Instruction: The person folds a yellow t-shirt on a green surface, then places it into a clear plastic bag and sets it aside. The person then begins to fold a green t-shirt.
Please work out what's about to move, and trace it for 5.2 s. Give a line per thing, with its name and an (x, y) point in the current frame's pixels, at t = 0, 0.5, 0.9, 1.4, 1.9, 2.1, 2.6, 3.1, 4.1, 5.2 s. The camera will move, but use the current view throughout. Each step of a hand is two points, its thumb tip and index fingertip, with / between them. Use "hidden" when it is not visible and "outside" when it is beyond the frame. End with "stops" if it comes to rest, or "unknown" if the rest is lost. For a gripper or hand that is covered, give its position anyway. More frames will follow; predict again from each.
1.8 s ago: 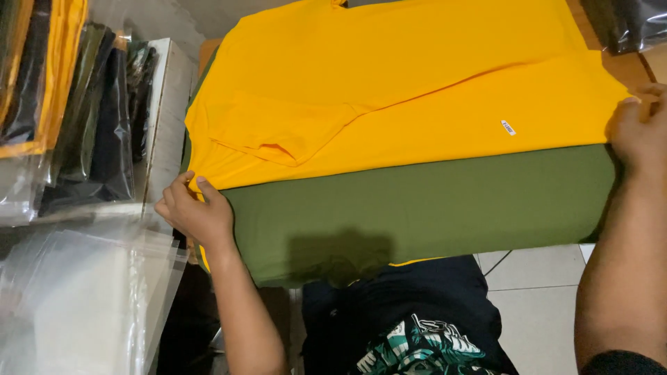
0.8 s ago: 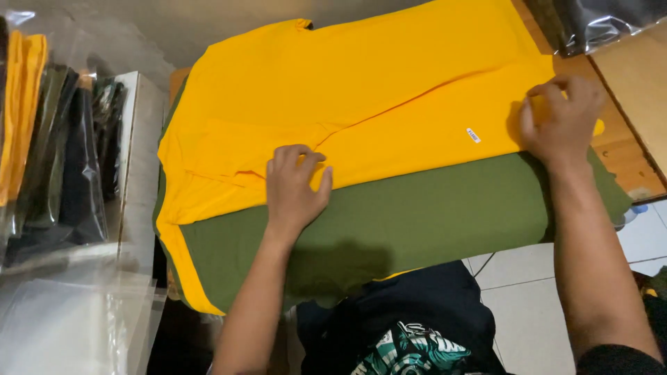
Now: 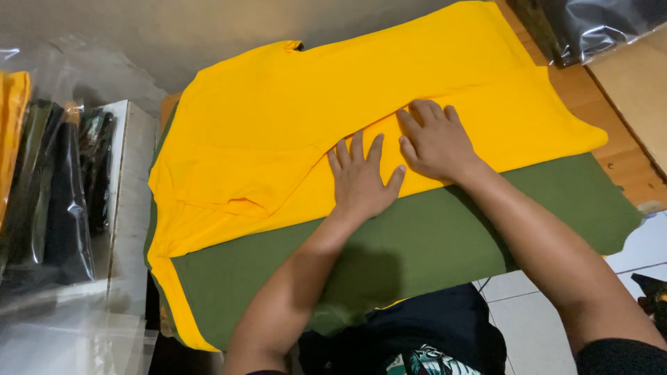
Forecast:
yellow t-shirt: (360, 125) (364, 127) (364, 124) (365, 125) (358, 122) (351, 123) (333, 129) (343, 122) (340, 116) (326, 118)
left hand: (400, 169)/(379, 138) (394, 155)/(378, 129) (363, 135)/(351, 117) (361, 139)/(350, 117) (364, 145)/(350, 119) (366, 165)/(355, 135) (194, 217)/(180, 198) (184, 160)/(176, 182) (199, 129)/(204, 141) (179, 144)/(166, 130)
right hand: (402, 139)/(398, 116) (398, 133)/(401, 116) (476, 88)/(472, 82) (534, 66)/(521, 66) (506, 58)/(515, 52) (462, 82)/(470, 73) (458, 91)/(458, 84) (442, 93)/(440, 77) (313, 129)/(312, 122) (294, 74)/(296, 69)

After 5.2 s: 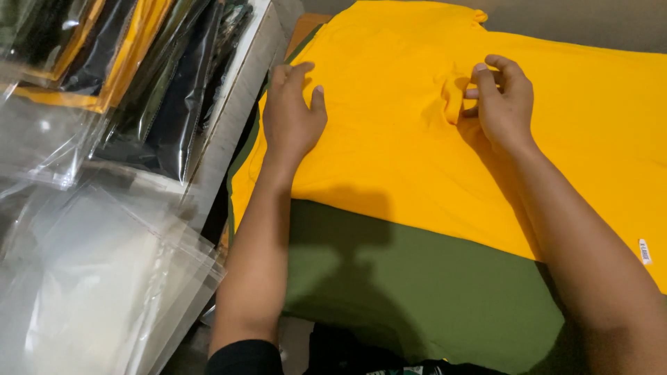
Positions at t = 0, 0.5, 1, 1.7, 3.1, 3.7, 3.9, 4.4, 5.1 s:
yellow t-shirt: (495, 138) (495, 138) (503, 138) (516, 148) (498, 143) stops
left hand: (318, 88)/(311, 65) (279, 139)/(269, 144) (268, 139)/(265, 150) (279, 148)/(270, 156) (384, 94)/(366, 60) (379, 97)/(374, 70) (372, 89)/(356, 56) (335, 72)/(341, 65) (345, 103)/(324, 84)
right hand: (483, 66)/(482, 59) (464, 103)/(471, 91) (479, 110)/(480, 105) outside (591, 143)/(611, 108) (373, 84)/(385, 63) (394, 78)/(411, 50) (435, 76)/(451, 65) (408, 171)/(402, 168)

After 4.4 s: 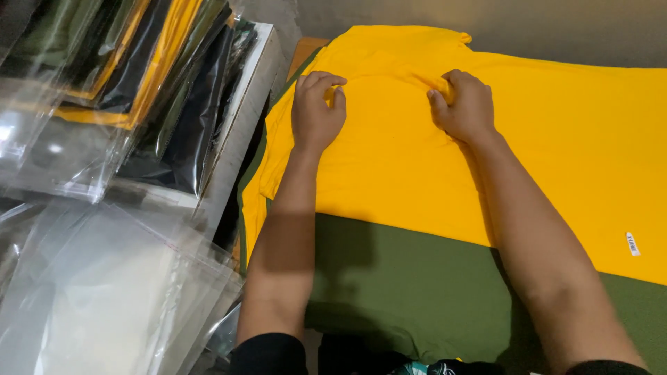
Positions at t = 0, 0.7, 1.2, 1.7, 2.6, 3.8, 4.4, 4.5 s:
yellow t-shirt: (492, 151) (491, 152) (495, 150) (490, 149) (505, 159) (505, 159) (468, 156) (464, 156)
left hand: (341, 89)/(346, 83) (353, 116)/(330, 101) (333, 176)/(342, 118) (425, 143)/(429, 127) (415, 137)/(400, 111) (435, 153)/(429, 122) stops
right hand: (431, 91)/(444, 81) (413, 178)/(408, 176) (423, 199)/(421, 199) (464, 175)/(467, 156) (632, 166)/(629, 136) (653, 112)/(663, 88) outside outside

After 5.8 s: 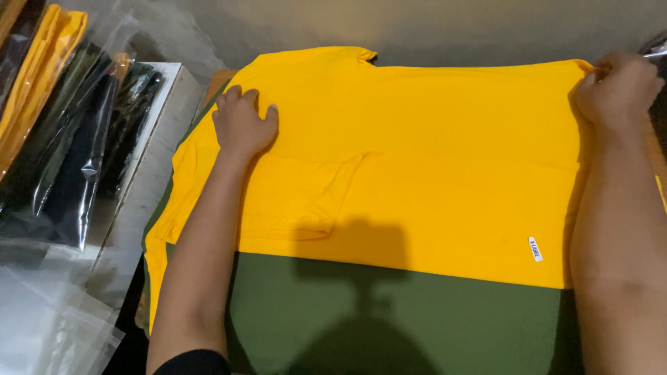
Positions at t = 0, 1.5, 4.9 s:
yellow t-shirt: (396, 169) (396, 168) (423, 200)
left hand: (276, 103)/(258, 91) (255, 70)/(255, 72) (196, 203)/(205, 194)

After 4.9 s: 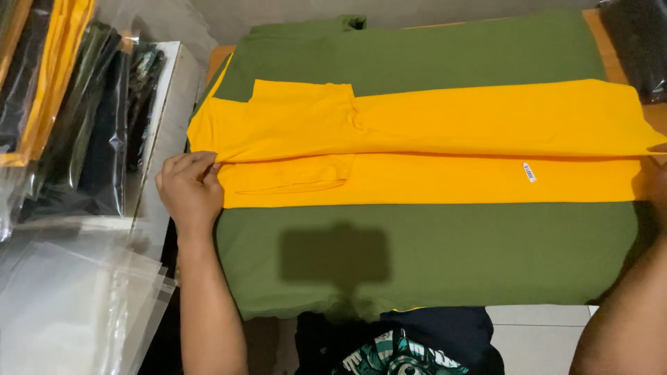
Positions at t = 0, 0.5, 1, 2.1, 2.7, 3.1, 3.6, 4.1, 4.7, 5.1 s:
yellow t-shirt: (417, 146) (416, 151) (412, 149) (410, 153) (398, 153) (389, 158) (396, 157) (394, 159) (390, 160) (404, 154)
left hand: (209, 166)/(216, 157) (215, 168)/(216, 162) (227, 129)/(227, 112) (236, 131)/(220, 113) (230, 128)/(219, 113) (225, 122)/(219, 113) (233, 136)/(222, 112) (233, 137)/(221, 112) (230, 138)/(221, 113) (335, 156)/(335, 128)

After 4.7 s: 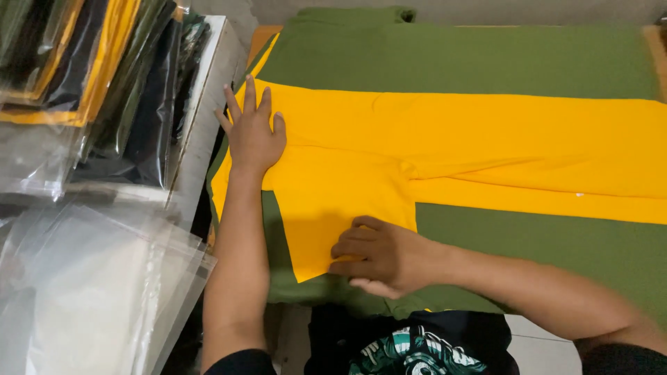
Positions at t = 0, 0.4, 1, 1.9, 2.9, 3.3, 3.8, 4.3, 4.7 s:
yellow t-shirt: (453, 151) (458, 147) (472, 147) (445, 148) (455, 149) stops
left hand: (275, 114)/(268, 88) (383, 143)/(383, 115) (407, 169)/(411, 148) (438, 171)/(425, 169) (389, 126)/(381, 105) (298, 96)/(274, 78) (265, 84)/(253, 51) (352, 116)/(359, 100) (278, 77)/(306, 93)
right hand: (348, 279)/(336, 269) (407, 241)/(396, 238) (539, 187)/(542, 186) outside outside (629, 106)/(656, 98) (533, 129)/(556, 95) (387, 227)/(375, 228) (379, 114)/(375, 117)

